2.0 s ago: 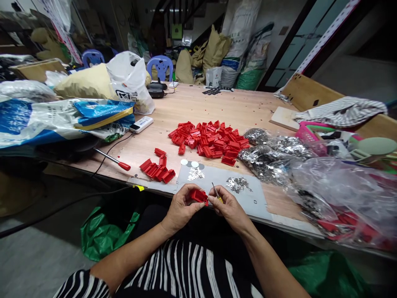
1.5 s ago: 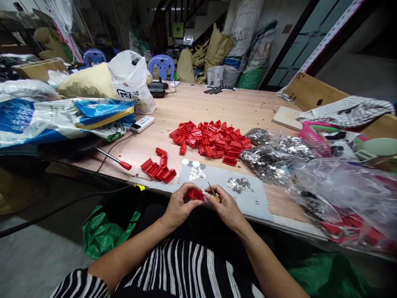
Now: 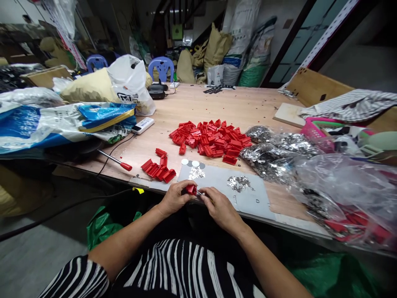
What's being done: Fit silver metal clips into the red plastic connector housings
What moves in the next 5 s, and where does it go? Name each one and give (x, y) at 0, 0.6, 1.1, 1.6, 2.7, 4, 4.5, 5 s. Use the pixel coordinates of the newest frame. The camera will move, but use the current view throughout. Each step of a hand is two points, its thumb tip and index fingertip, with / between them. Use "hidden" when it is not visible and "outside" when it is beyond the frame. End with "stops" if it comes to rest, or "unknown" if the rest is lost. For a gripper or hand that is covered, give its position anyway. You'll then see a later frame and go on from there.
red plastic connector housing: (192, 190) (191, 191) (192, 191) (177, 181) hidden hidden hidden hidden
small yellow-handled screwdriver: (203, 195) (202, 193) (204, 190) (214, 178) (215, 164) (238, 182) (235, 174) (234, 172)
left hand: (196, 196)/(197, 187) (188, 183)/(192, 186) (189, 184)/(192, 189) (179, 184)/(181, 185) (165, 166)/(163, 161) (193, 187)/(191, 181) (193, 190)/(193, 185) (198, 193)/(191, 185)
right hand: (203, 196)/(197, 193) (201, 197)/(194, 184) (205, 188)/(196, 185) (212, 178)/(210, 178) (211, 166)/(209, 161) (232, 182)/(229, 179) (233, 176)/(231, 178) (232, 175)/(231, 176)

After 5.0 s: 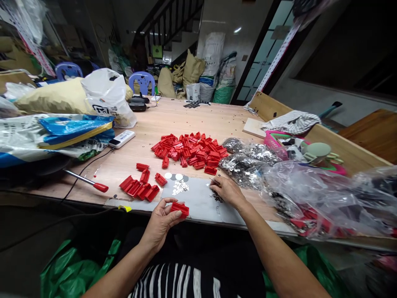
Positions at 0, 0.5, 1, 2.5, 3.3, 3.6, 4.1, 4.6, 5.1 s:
red plastic connector housing: (180, 209) (176, 204) (178, 208) (182, 220) (170, 206) (169, 205) (174, 204) (177, 206) (174, 205)
small yellow-handled screwdriver: (215, 182) (202, 197) (193, 205) (197, 214) (192, 185) (196, 185) (190, 200) (192, 205) (190, 210)
small silver metal clip: hidden (190, 198) (183, 204) hidden hidden hidden hidden hidden hidden
left hand: (182, 209)/(175, 201) (180, 209)/(177, 196) (182, 213)/(182, 200) (189, 230)/(188, 214) (174, 209)/(168, 201) (175, 208)/(170, 199) (174, 203)/(174, 190) (180, 211)/(179, 192) (178, 212)/(179, 199)
right hand: (213, 185)/(212, 186) (194, 198)/(194, 199) (186, 205)/(183, 209) (190, 222)/(189, 217) (189, 187)/(188, 187) (191, 189)/(192, 189) (183, 204)/(185, 207) (185, 213)/(185, 208) (189, 212)/(184, 210)

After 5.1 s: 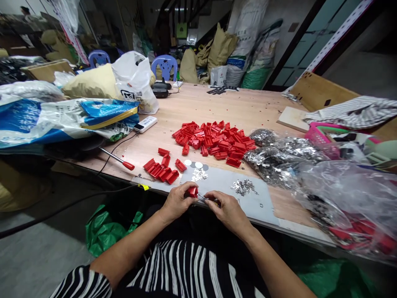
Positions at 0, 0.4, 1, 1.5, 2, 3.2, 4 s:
small yellow-handled screwdriver: (210, 199) (206, 199) (205, 196) (204, 196) (205, 192) (213, 192) (242, 180)
left hand: (197, 198)/(199, 187) (197, 199)/(201, 185) (198, 199)/(197, 188) (190, 186)/(192, 188) (190, 186)/(192, 190) (204, 198)/(201, 184) (204, 202)/(198, 194)
right hand: (208, 200)/(203, 198) (207, 200)/(202, 200) (206, 197)/(200, 193) (202, 201)/(194, 187) (204, 194)/(196, 188) (205, 190)/(204, 192) (238, 181)/(237, 181)

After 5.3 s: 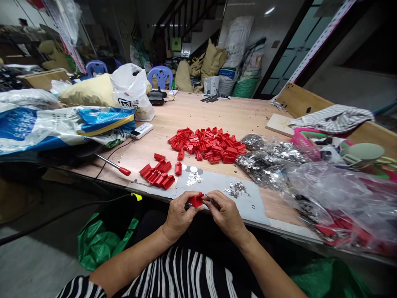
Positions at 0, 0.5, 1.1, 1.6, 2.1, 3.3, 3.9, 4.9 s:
small silver metal clip: (202, 197) hidden hidden (201, 206) (202, 205) hidden (201, 204) (202, 204)

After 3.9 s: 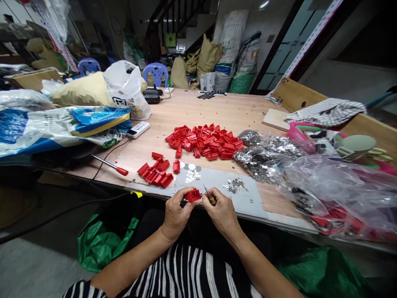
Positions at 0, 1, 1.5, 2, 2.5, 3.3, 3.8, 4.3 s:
red plastic connector housing: (193, 195) (194, 200) (194, 200) (195, 200) (194, 200) (197, 203) (192, 199) (181, 188)
small yellow-handled screwdriver: (210, 197) (210, 200) (213, 198) (211, 200) (209, 200) (210, 199) (205, 198) (204, 173)
left hand: (197, 200)/(193, 190) (198, 205)/(196, 191) (196, 203)/(197, 192) (198, 205)/(197, 192) (198, 205)/(197, 193) (203, 208)/(201, 196) (194, 205)/(192, 195) (186, 191)/(183, 184)
right hand: (204, 196)/(205, 201) (203, 198)/(204, 204) (204, 197)/(206, 202) (205, 200)/(206, 204) (204, 200)/(206, 206) (200, 203)/(205, 201) (199, 203)/(200, 200) (202, 176)/(201, 176)

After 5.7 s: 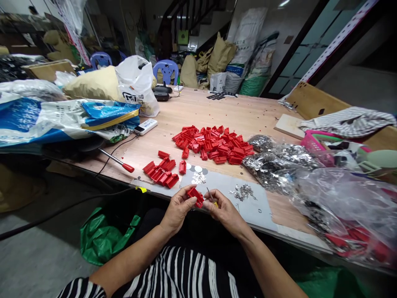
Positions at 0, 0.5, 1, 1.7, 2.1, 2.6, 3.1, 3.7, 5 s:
red plastic connector housing: (196, 197) (191, 191) (191, 191) (191, 191) (188, 189) (186, 193) (180, 195) (134, 199) hidden
small yellow-handled screwdriver: (213, 200) (208, 195) (206, 200) (201, 199) (213, 192) (199, 194) (191, 194) (191, 184) hidden
left hand: (198, 198)/(197, 185) (197, 197)/(195, 187) (196, 197)/(198, 184) (196, 197)/(197, 186) (195, 194)/(193, 183) (182, 187)/(186, 186) (176, 187)/(180, 187) (135, 195)/(134, 197) (160, 188)/(157, 168)
right hand: (204, 200)/(206, 199) (205, 197)/(201, 194) (204, 199)/(200, 197) (201, 199)/(197, 200) (213, 194)/(208, 190) (195, 198)/(189, 188) (189, 197)/(181, 190) (180, 189)/(182, 176) (166, 185)/(156, 167)

